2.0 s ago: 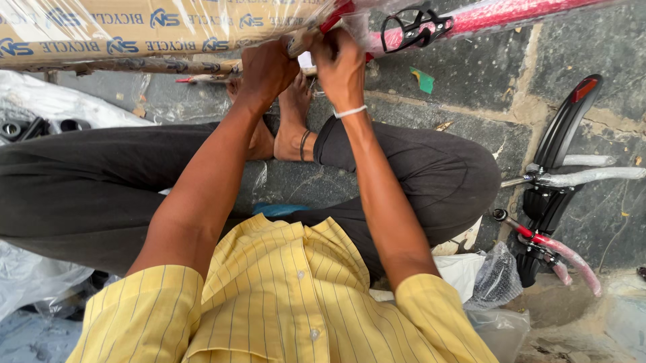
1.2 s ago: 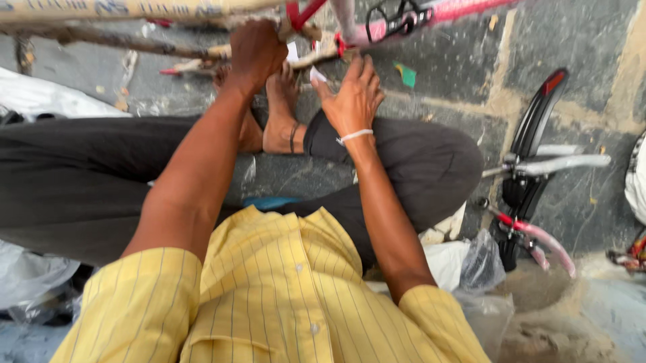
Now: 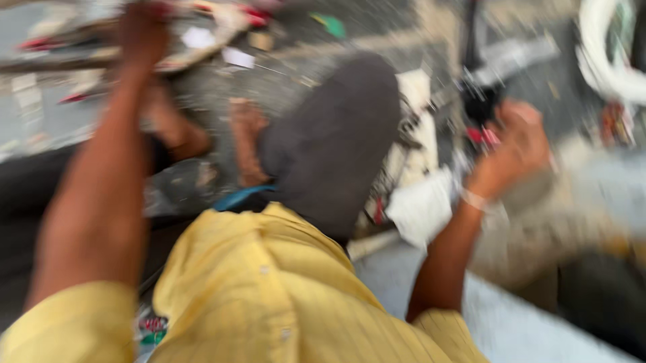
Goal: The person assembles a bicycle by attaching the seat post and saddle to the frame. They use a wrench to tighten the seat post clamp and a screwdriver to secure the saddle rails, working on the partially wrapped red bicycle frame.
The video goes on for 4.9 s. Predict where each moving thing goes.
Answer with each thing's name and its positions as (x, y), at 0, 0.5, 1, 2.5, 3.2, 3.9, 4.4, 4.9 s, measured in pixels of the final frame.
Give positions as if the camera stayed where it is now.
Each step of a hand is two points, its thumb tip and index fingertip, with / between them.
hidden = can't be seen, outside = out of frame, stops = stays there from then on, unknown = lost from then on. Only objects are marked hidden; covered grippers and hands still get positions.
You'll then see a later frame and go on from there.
thin bent metal rod tool: hidden hidden hidden (256, 74) (281, 117) (287, 113) (289, 116) (268, 103)
left hand: (156, 15)/(155, 17) (137, 46)/(137, 44) (122, 125)/(113, 114) outside (26, 355)/(34, 353) (59, 309)/(49, 313) (10, 323)/outside unknown
right hand: (505, 119)/(503, 113) (393, 166)/(393, 162) (366, 145)/(370, 140) (270, 82)/(275, 76) (246, 98)/(251, 90) (252, 103)/(256, 95) (248, 106)/(251, 101) (259, 108)/(262, 101)

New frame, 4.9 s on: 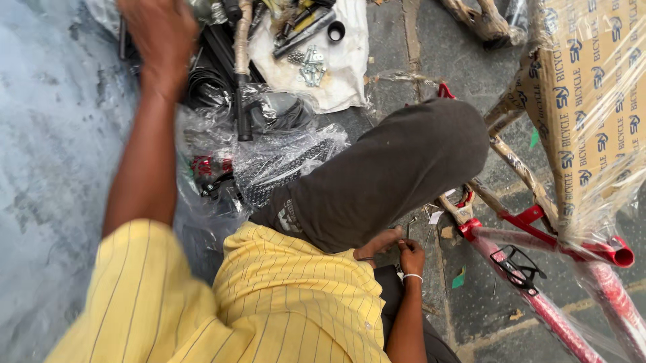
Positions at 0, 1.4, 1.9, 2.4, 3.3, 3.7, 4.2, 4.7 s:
clear plastic bag: (202, 141) (202, 141) (202, 141) (202, 141) (202, 141) (202, 141) (202, 141) (172, 142)
right hand: (402, 236)/(403, 235) (403, 232)/(407, 234) (401, 227)/(415, 223) (404, 228)/(406, 228) (399, 224)/(402, 219) (403, 234)/(407, 227) (405, 235)/(408, 226) (396, 219)/(399, 208)

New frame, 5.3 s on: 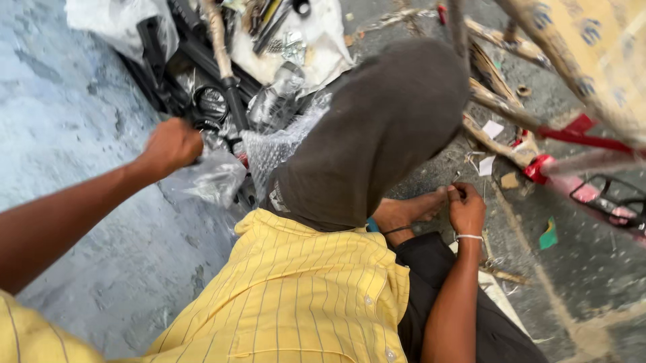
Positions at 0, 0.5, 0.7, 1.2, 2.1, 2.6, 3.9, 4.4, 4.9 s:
black brake caliper: (198, 141) outside outside (469, 309) (434, 182) (440, 194) (525, 150) hidden hidden
thin bent metal rod tool: hidden (447, 199) (438, 220) (438, 220) (438, 220) (438, 220) (438, 220) (438, 220) hidden
clear plastic bag: (207, 176) (170, 70) (204, 109) stops
small metal nut: hidden hidden hidden (457, 280) (426, 197) (420, 209) hidden hidden hidden
left hand: (202, 146)/(198, 145) outside/(69, 34) outside/(53, 34) (418, 313)/(422, 225) (421, 201)/(431, 176) (422, 211)/(443, 192) (501, 165)/(521, 141) (565, 132)/(540, 127) (551, 122)/(530, 130)
right hand: (452, 189)/(456, 187) (451, 193)/(457, 191) (510, 207)/(506, 206) (465, 293)/(441, 265) (436, 206)/(418, 203) (444, 209)/(431, 202) (456, 188)/(453, 188) (438, 198)/(448, 198) (441, 199)/(451, 200)

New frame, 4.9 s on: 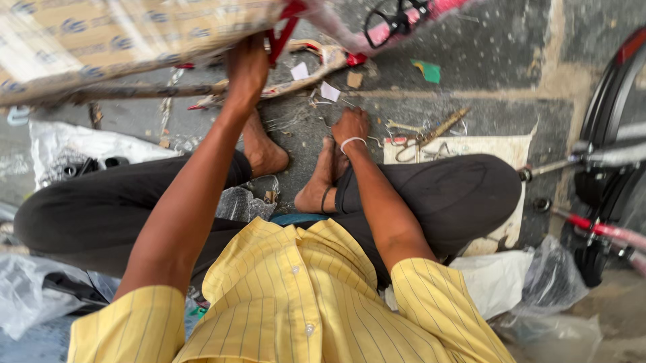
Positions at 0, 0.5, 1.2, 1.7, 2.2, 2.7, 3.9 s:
black mudguard with red reflector: hidden hidden (59, 311) (63, 299) outside outside (198, 310)
left hand: (259, 26)/(271, 40) (54, 212)/(53, 210) (84, 291)/(67, 309) (87, 290)/(87, 302) outside outside/(2, 314) (252, 304)/(260, 270)
right hand: (339, 124)/(346, 114) (339, 120)/(342, 117) (320, 115)/(327, 111) (318, 119)/(325, 115) (254, 130)/(257, 125) (181, 269)/(105, 182) (268, 284)/(281, 264)

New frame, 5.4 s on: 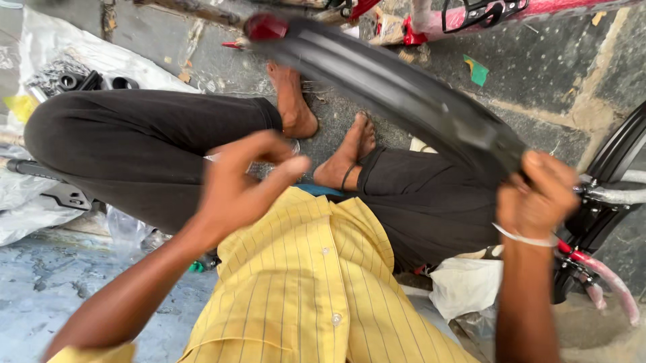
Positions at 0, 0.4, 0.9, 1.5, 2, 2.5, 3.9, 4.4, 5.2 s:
black mudguard with red reflector: (394, 89) (288, 22) outside outside outside outside outside outside outside
left hand: (299, 166)/(289, 160) (346, 52)/(350, 38) outside outside outside outside outside outside outside
right hand: (534, 154)/(531, 170) (392, 54)/(384, 67) (384, 33)/(378, 30) (381, 14)/(375, 10) outside outside (348, 33)/(355, 7) (366, 109)/(372, 99) (359, 98)/(371, 90)

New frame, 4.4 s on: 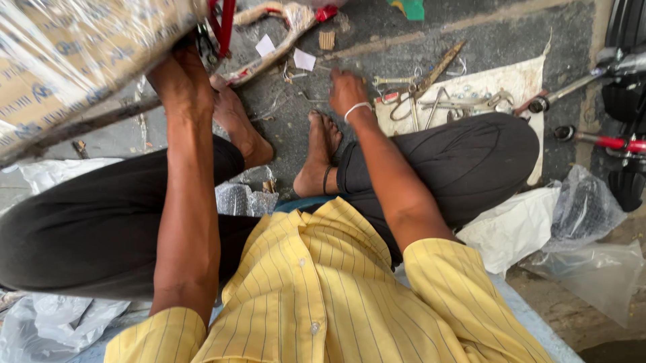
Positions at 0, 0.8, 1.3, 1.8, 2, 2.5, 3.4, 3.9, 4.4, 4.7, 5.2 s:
small metal nut: hidden hidden hidden (517, 163) (509, 167) (500, 172) (512, 166) (512, 166) hidden hidden hidden
left hand: (155, 33)/(156, 20) (160, 40)/(161, 29) (168, 43)/(173, 32) (174, 44)/(180, 33) (170, 44)/(178, 32) (169, 44)/(179, 33) (161, 37)/(175, 27) (157, 34)/(172, 22) (151, 34)/(164, 20) (177, 46)/(182, 32) (156, 23)/(158, 6)
right hand: (334, 92)/(335, 80) (320, 87)/(328, 72) (507, 142)/(507, 136) (512, 164)/(519, 155) (516, 169)/(521, 160) (501, 177)/(506, 172) (511, 167)/(523, 160) (513, 169)/(516, 160) (509, 161)/(504, 148) (509, 152)/(512, 144) (258, 9)/(252, 1)

